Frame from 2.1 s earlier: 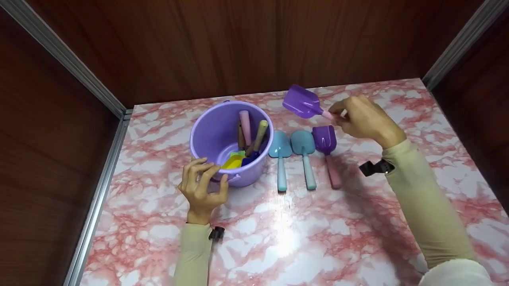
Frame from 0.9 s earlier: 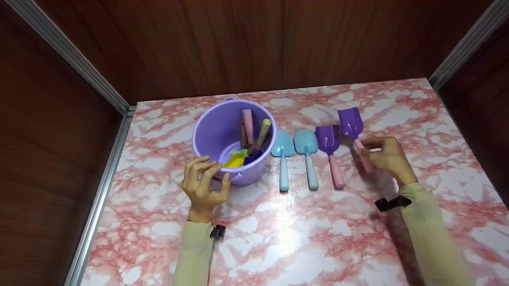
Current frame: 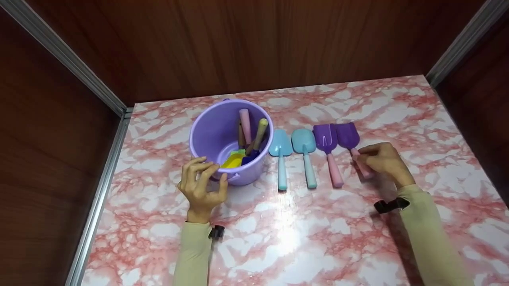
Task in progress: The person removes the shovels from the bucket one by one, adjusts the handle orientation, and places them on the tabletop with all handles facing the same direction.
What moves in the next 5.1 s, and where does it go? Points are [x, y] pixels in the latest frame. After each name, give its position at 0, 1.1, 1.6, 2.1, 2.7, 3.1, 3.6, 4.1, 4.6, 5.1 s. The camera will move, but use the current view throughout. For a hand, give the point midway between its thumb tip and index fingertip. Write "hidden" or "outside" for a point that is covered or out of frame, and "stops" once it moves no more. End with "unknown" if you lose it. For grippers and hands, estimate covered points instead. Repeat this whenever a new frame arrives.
green shovel with wooden handle: [241, 148] [241, 148] [241, 148] [241, 148] [241, 148] hidden hidden hidden hidden [222, 150]
right hand: [359, 152] [365, 159] [348, 132] [303, 106] [249, 113] [234, 133] [235, 143] [237, 141] [235, 142] [230, 134]

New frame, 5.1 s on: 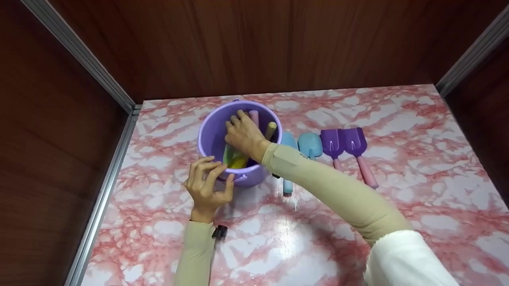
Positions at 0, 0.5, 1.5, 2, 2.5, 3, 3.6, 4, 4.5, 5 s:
green shovel with wooden handle: [229, 151] [231, 137] [263, 99] [295, 94] [331, 98] [370, 112] [387, 133] [391, 143] [392, 152] [391, 155]
right hand: [237, 135] [238, 119] [279, 96] [306, 96] [336, 104] [369, 116] [385, 135] [389, 144] [391, 156] [390, 158]

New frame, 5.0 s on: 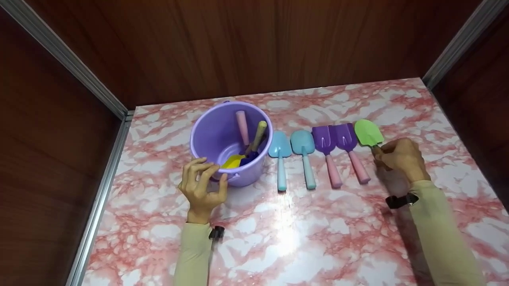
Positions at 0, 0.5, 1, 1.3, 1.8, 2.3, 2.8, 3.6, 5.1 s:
green shovel with wooden handle: [374, 145] [374, 147] [363, 138] stops
purple pointed shovel with pink handle: [247, 143] [247, 143] [247, 143] [247, 143] [247, 143] [247, 143] [247, 143] [243, 150] [230, 123]
right hand: [380, 151] [379, 151] [374, 137] [358, 123] [306, 98] [259, 104] [243, 131] [244, 137] [241, 102]

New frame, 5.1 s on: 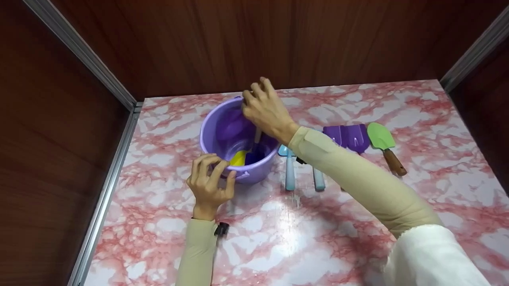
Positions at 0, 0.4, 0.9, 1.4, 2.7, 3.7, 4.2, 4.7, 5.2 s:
purple pointed shovel with pink handle: [241, 120] [253, 95] [304, 90] [354, 99] [410, 131] [415, 145] stops
right hand: [253, 99] [273, 88] [325, 91] [366, 110] [417, 143] [420, 157] [423, 153] [407, 131] [353, 100]

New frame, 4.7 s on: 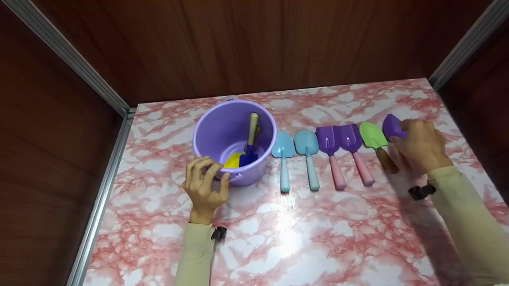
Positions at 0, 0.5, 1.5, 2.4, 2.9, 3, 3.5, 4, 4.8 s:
dark blue shovel with wooden handle: [250, 146] [250, 146] [250, 146] [250, 152] [248, 149] [248, 145] [256, 121] [271, 106] [319, 96]
right hand: [398, 130] [343, 100] [254, 122] [248, 136] [249, 131] [250, 128] [266, 105] [286, 96] [338, 93]

